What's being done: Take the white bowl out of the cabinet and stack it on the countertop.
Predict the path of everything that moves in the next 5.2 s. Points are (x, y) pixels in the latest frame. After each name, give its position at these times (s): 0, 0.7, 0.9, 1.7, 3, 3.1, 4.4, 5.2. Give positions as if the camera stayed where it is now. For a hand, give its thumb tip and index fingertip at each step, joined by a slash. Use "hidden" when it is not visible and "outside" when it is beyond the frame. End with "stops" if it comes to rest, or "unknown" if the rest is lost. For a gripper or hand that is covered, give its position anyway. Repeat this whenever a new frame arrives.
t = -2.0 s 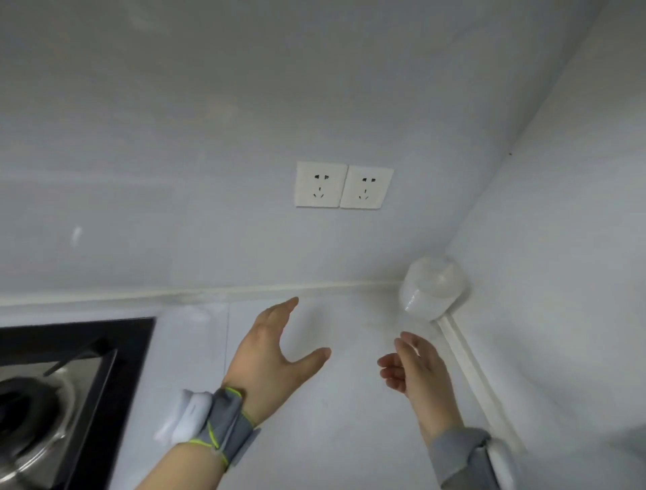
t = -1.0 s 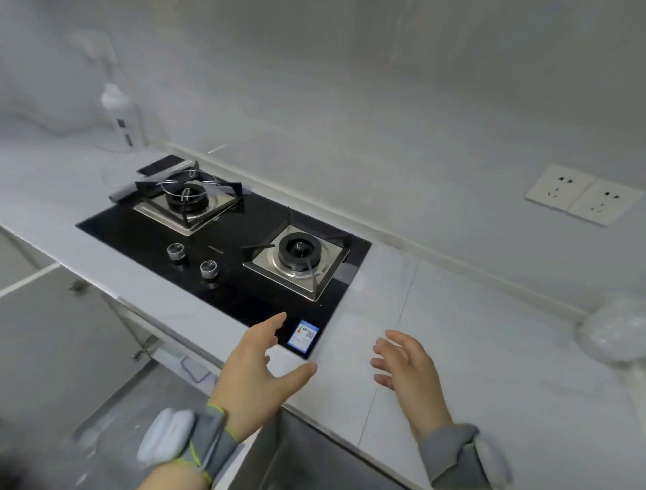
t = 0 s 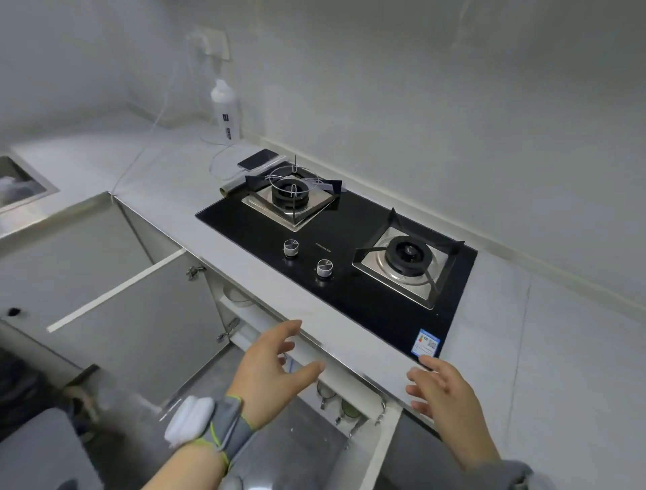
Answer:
white bowl with dark rim: (238, 294) (238, 294) (238, 294) (238, 294) (238, 294) (238, 294) (267, 352) (283, 365)
left hand: (322, 359)/(302, 317) (213, 316)/(210, 292) (207, 322)/(202, 300) (190, 432)/(183, 408) (229, 305)/(223, 309) (231, 303)/(225, 307) (257, 369)/(261, 360) (270, 380)/(276, 372)
right hand: (413, 371)/(414, 356) (261, 328)/(267, 321) (251, 337)/(254, 329) (236, 430)/(242, 419) (260, 358)/(261, 352) (262, 358)/(262, 352) (332, 377)/(332, 374) (367, 361)/(363, 362)

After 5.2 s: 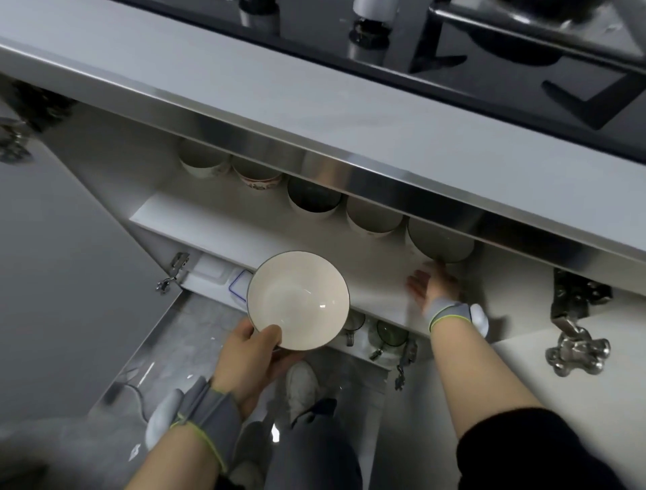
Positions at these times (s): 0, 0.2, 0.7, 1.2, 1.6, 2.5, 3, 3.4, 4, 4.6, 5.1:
white bowl with dark rim: (299, 301) (295, 302) (264, 314) (153, 401) (116, 402) hidden hidden hidden hidden hidden outside
white bowl with dark rim: (440, 241) (439, 244) (400, 287) (344, 348) (344, 356) hidden hidden hidden hidden hidden hidden
left hand: (281, 337)/(288, 318) (277, 339)/(284, 319) (247, 361)/(253, 341) outside/(143, 450) outside/(98, 459) unknown
right hand: (433, 259)/(422, 263) (432, 261)/(425, 262) (397, 324)/(395, 313) (353, 414)/(358, 378) (359, 444)/(363, 398) unknown

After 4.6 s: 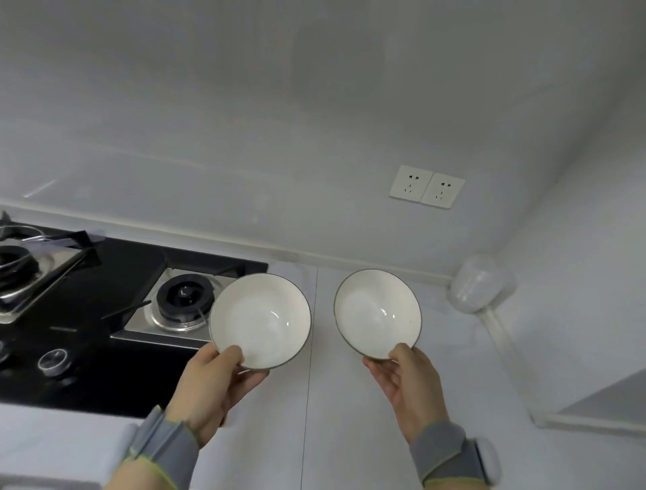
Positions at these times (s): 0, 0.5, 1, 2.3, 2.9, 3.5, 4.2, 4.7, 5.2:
white bowl with dark rim: (260, 321) (268, 284) (292, 262) (296, 264) stops
white bowl with dark rim: (378, 314) (369, 281) (375, 253) (359, 261) (342, 259) (302, 248) (299, 250) (298, 257) (299, 257)
left hand: (244, 359)/(254, 348) (259, 310)/(266, 301) (284, 279)/(289, 274) (290, 276)/(290, 275) (265, 273)/(266, 274) (252, 272)/(252, 270) (252, 271)/(255, 270) stops
right hand: (388, 355)/(380, 339) (380, 309)/(369, 302) (385, 273)/(378, 270) (368, 276)/(362, 273) (352, 274)/(345, 272) (317, 261)/(311, 261) (315, 257)/(311, 264) (314, 260)/(310, 266) (317, 273)/(323, 270)

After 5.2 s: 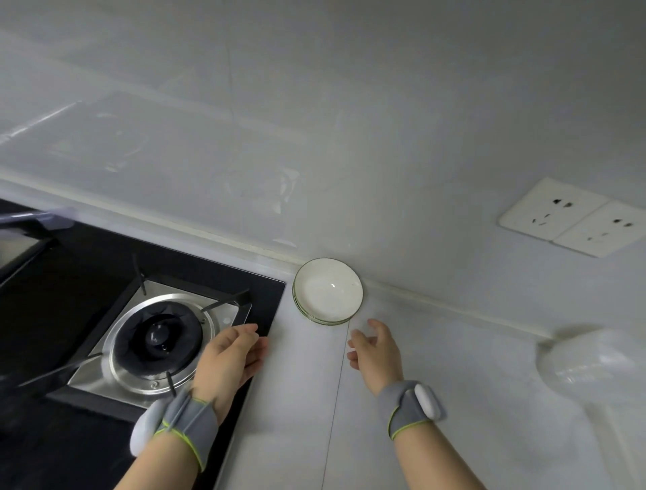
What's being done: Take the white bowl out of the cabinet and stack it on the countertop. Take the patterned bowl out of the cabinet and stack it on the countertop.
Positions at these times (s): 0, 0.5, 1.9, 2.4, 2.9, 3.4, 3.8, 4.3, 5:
left hand: (254, 336)/(263, 328) (210, 424)/(219, 403) unknown
right hand: (354, 333)/(363, 321) (343, 427)/(344, 407) outside outside outside outside outside outside outside

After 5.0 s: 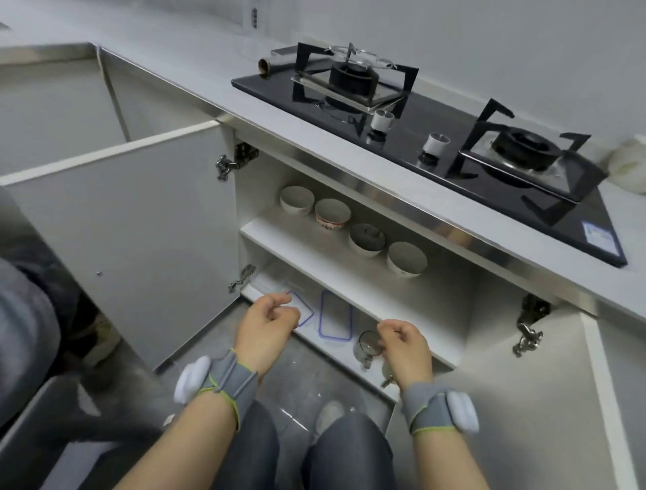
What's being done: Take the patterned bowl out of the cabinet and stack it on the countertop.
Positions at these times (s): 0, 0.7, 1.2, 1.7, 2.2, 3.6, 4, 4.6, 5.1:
red-rimmed bowl: (407, 260) (407, 260) (405, 259) (380, 277) (379, 285) (398, 284) (379, 290) (371, 272) (591, 87)
blue floral bowl: (366, 239) (366, 239) (366, 239) (366, 239) (366, 239) (356, 254) (323, 281) (295, 282) (390, 133)
left hand: (299, 314)/(298, 300) (321, 289)/(319, 286) (322, 292)/(319, 289) (322, 288)/(320, 285) (320, 295)/(318, 293) (347, 263)/(348, 263) (311, 291)/(311, 283) (281, 302)/(284, 286) (375, 140)/(368, 138)
right hand: (378, 326)/(378, 324) (385, 274)/(398, 275) (403, 265)/(404, 277) (380, 294)/(378, 292) (380, 301)/(382, 294) (399, 302)/(402, 294) (380, 312)/(385, 299) (382, 305)/(385, 280) (620, 138)/(602, 118)

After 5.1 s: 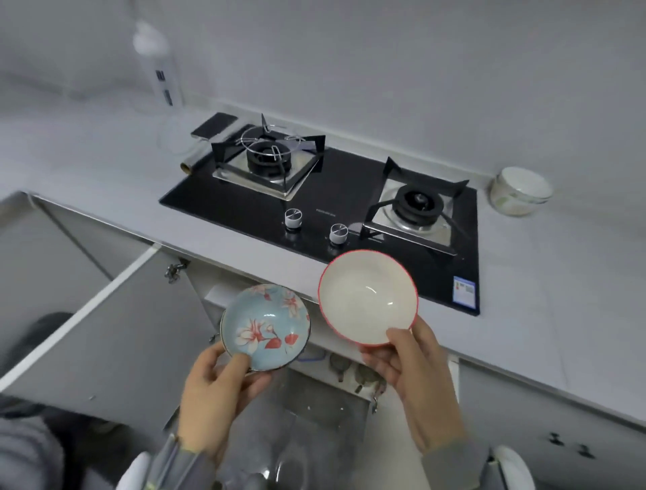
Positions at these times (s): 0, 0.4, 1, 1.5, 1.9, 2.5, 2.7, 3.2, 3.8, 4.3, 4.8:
red-rimmed bowl: (368, 298) (512, 242) outside outside outside outside outside outside outside outside outside
blue floral bowl: (264, 327) (362, 231) (626, 277) outside outside outside (642, 172) (613, 187) (582, 203) (575, 198) (567, 202)
left hand: (249, 355)/(249, 337) (337, 255)/(339, 237) (601, 303)/(592, 282) outside outside outside/(633, 174) (627, 181)/(611, 177) (601, 191)/(585, 190) (576, 208)/(560, 210) (570, 204)/(558, 207) (563, 209)/(552, 210)
right hand: (386, 331)/(385, 303) (538, 285)/(539, 252) outside outside outside outside outside outside outside outside outside

